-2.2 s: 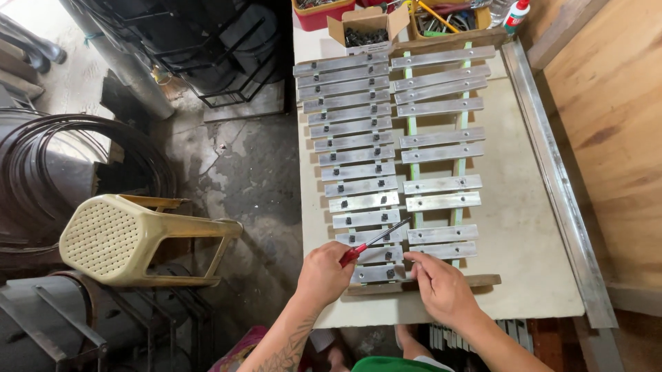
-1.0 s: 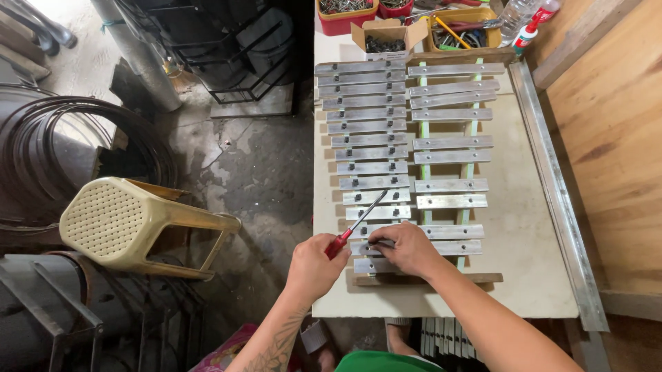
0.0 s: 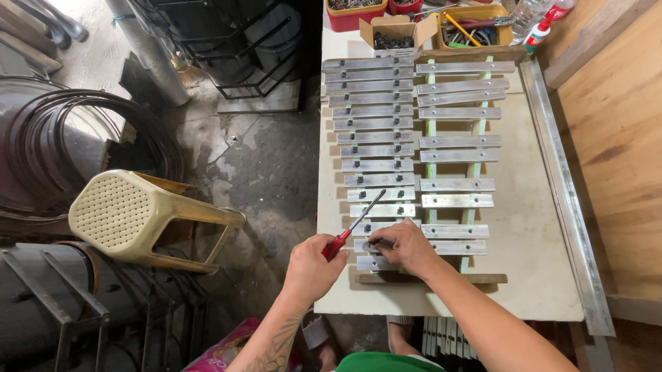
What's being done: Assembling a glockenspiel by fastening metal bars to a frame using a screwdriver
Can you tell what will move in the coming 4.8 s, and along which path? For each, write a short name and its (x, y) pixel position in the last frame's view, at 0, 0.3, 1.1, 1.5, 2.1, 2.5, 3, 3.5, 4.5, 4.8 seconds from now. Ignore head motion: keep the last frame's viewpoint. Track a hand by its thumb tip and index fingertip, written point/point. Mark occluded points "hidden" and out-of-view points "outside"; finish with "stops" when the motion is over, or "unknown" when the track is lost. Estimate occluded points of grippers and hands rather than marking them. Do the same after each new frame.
red-handled screwdriver: (346, 232) (345, 230) (345, 243) (349, 241) hidden hidden hidden hidden hidden (389, 237)
left hand: (344, 254)/(339, 248) (339, 256)/(336, 242) (339, 247)/(334, 235) (347, 242)/(338, 233) (377, 232)/(368, 232) (376, 230)/(374, 231) (376, 233)/(380, 227) (397, 228)/(374, 225) (387, 234)/(388, 238) (375, 235)/(377, 233)
right hand: (375, 247)/(371, 243) (377, 248)/(371, 244) (373, 248)/(370, 240) (373, 248)/(369, 243) (377, 248)/(382, 253) (383, 242)/(392, 251) (383, 242)/(393, 249) (372, 245)/(385, 246) (381, 243)/(390, 249) (378, 237)/(391, 245)

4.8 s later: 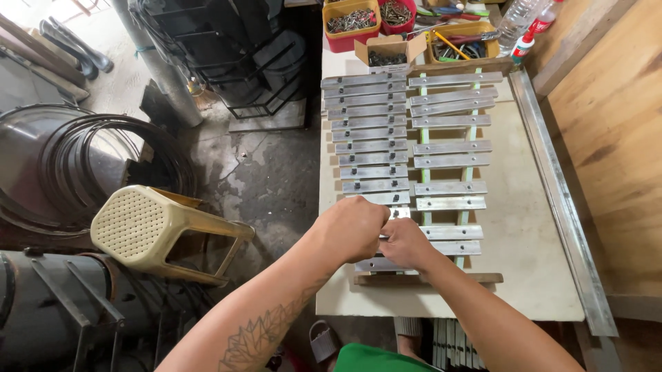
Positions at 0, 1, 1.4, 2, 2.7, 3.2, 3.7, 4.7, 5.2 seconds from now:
left hand: (366, 234)/(369, 233) (368, 229)/(365, 236) (364, 231)/(363, 242) (381, 225)/(364, 226) (367, 237)/(366, 242) (383, 225)/(369, 226) (374, 235)/(371, 238) (364, 237)/(363, 238) (375, 237)/(371, 235)

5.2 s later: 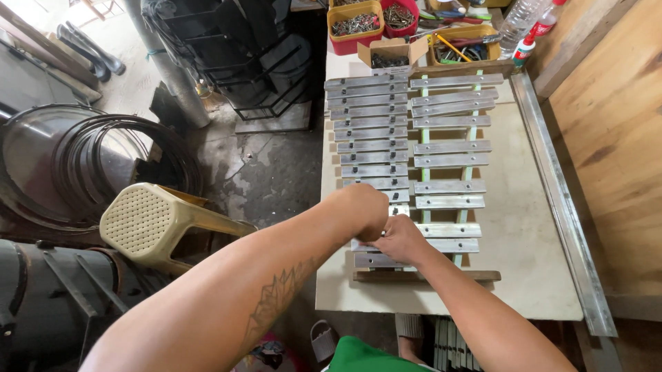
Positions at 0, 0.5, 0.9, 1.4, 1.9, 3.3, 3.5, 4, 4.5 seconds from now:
red-handled screwdriver: (379, 234) (363, 232) hidden hidden hidden hidden hidden hidden hidden
left hand: (371, 230)/(367, 229) (362, 227)/(355, 231) (370, 231)/(367, 236) (361, 231)/(356, 235) (362, 234)/(357, 237) (357, 234)/(352, 231) (372, 234)/(360, 230) (365, 232)/(363, 236) (372, 215)/(367, 223)
right hand: (369, 240)/(372, 243) (361, 241)/(362, 238) (371, 241)/(373, 244) (371, 241)/(376, 246) (371, 243)/(381, 249) (363, 240)/(365, 246) (370, 237)/(379, 245) (369, 238)/(390, 245) (371, 239)/(378, 232)

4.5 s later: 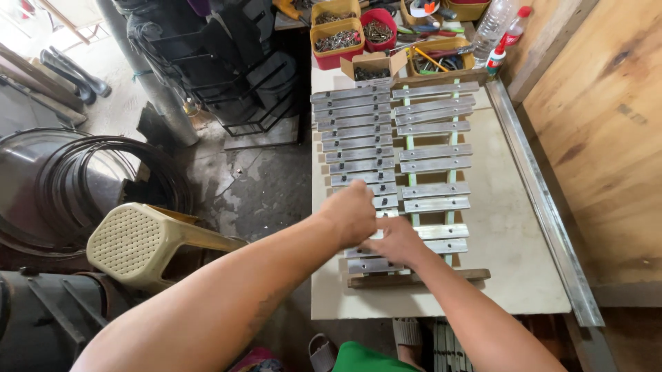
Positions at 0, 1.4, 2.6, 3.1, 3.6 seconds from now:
red-handled screwdriver: hidden (331, 246) (319, 224) (326, 246) (328, 248)
left hand: (365, 220)/(360, 228) (341, 259)/(344, 255) (337, 236)/(334, 236) (345, 264)/(341, 260) (345, 267)/(342, 264)
right hand: (365, 244)/(371, 236) (406, 286)/(403, 254) (421, 300)/(411, 270) (409, 295)/(405, 261) (410, 297)/(406, 263)

